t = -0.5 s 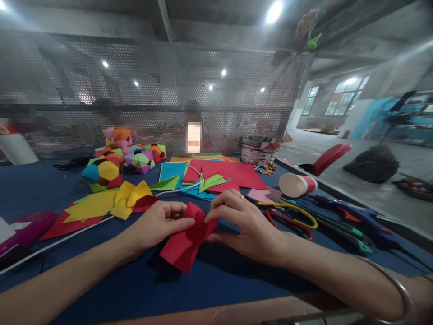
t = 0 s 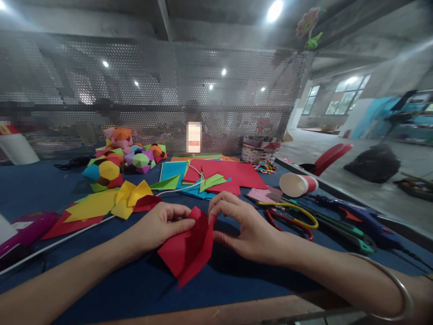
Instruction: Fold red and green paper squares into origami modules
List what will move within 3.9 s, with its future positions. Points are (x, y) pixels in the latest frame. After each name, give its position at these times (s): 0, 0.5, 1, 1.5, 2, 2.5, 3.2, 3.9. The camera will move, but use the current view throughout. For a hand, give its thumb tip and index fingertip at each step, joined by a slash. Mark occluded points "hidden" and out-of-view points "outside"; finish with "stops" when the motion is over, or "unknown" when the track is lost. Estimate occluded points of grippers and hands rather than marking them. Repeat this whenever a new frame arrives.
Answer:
red origami paper: (189, 246) (195, 235) (205, 232) (203, 236) (202, 240) (202, 240) (200, 240) (206, 236)
right hand: (205, 234)/(211, 228) (215, 234)/(214, 249) (218, 246)/(221, 258) (205, 233)/(224, 243) (205, 235)/(220, 244) (205, 235)/(219, 241) (209, 233)/(219, 237) (208, 236)/(215, 235)

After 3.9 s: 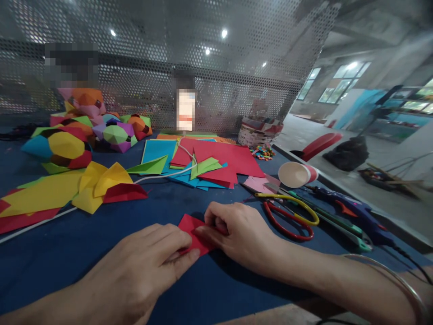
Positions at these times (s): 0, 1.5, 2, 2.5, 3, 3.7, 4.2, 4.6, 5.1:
red origami paper: (196, 235) (191, 242) (191, 237) (204, 254) (198, 252) (189, 252) (184, 255) stops
right hand: (198, 232)/(207, 231) (225, 240)/(206, 216) (202, 250)/(217, 245) (212, 250)/(203, 252) (218, 242)/(214, 258) (196, 246)/(211, 256) (203, 241)/(217, 254) stops

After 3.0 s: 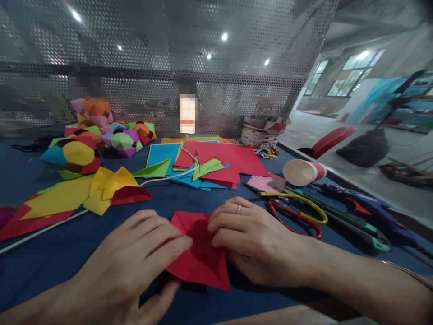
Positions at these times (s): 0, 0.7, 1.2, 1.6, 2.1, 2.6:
red origami paper: (198, 250) (191, 250) (186, 254) (188, 254) (188, 253) (196, 249)
left hand: (168, 258)/(191, 249) (172, 241)/(153, 278) (169, 237)/(151, 273) (167, 238)/(149, 275) (167, 236)/(150, 274) (172, 252)/(188, 259)
right hand: (219, 241)/(215, 257) (198, 245)/(213, 255) (205, 241)/(219, 253) (208, 241)/(220, 252) (209, 242)/(220, 250) (207, 242)/(218, 248)

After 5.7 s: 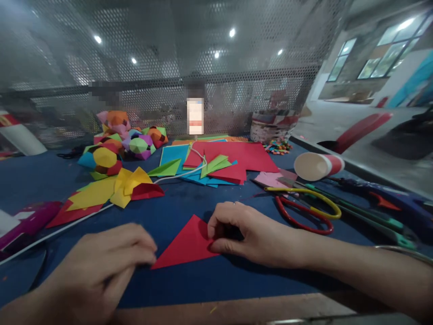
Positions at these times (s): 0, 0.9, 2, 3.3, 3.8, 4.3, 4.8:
red origami paper: (190, 245) (194, 245) (203, 221) (198, 230) stops
left hand: (143, 242)/(164, 253) (197, 211)/(197, 209) (202, 216)/(201, 195) (183, 261)/(198, 263) (192, 259)/(195, 267) (180, 260)/(199, 264) (203, 262)/(192, 261)
right hand: (208, 249)/(212, 241) (205, 261)/(207, 227) (227, 210)/(225, 226) (213, 255)/(212, 254) (203, 239)/(217, 237) (202, 240)/(215, 236) (205, 238)/(218, 235)

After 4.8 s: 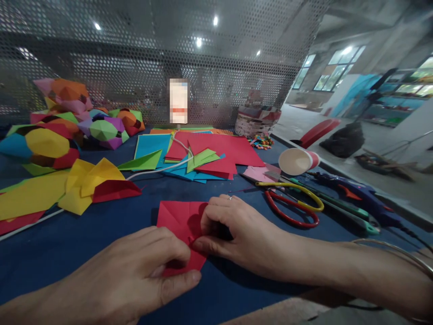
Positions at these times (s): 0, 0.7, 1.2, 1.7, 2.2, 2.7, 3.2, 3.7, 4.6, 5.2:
red origami paper: (184, 234) (187, 232) (187, 232) (180, 245) (183, 243) (182, 242) (183, 242) (184, 240) (193, 236) (194, 235)
left hand: (194, 277)/(180, 275) (196, 277)/(193, 257) (155, 268)/(201, 277) (158, 277)/(189, 225) (156, 278)/(179, 259) (131, 274)/(175, 263) (135, 248)/(181, 245) (150, 259)/(181, 266) (191, 250)/(190, 262) (189, 252)/(187, 260)
right hand: (194, 245)/(211, 240) (212, 232)/(211, 220) (220, 229)/(207, 248) (219, 238)/(198, 263) (218, 238)/(197, 264) (220, 237)/(195, 262) (218, 239)/(197, 260) (219, 237)/(195, 261) (221, 266)/(193, 287) (222, 262)/(188, 278)

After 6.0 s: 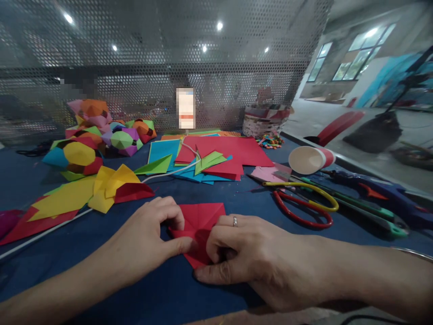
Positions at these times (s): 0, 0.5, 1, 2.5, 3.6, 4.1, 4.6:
red origami paper: (198, 231) (197, 232) (197, 233) (199, 231) (203, 245) (198, 243) (197, 242)
left hand: (186, 236)/(174, 237) (198, 235)/(169, 234) (177, 219)/(161, 221) (153, 271)/(198, 250) (171, 280)/(197, 284) (181, 288)/(205, 285) (188, 301)/(201, 288)
right hand: (225, 281)/(194, 284) (223, 286)/(194, 284) (221, 305)/(193, 283) (225, 206)/(209, 216) (231, 263)/(220, 278) (203, 257)/(215, 253) (204, 255)/(216, 248)

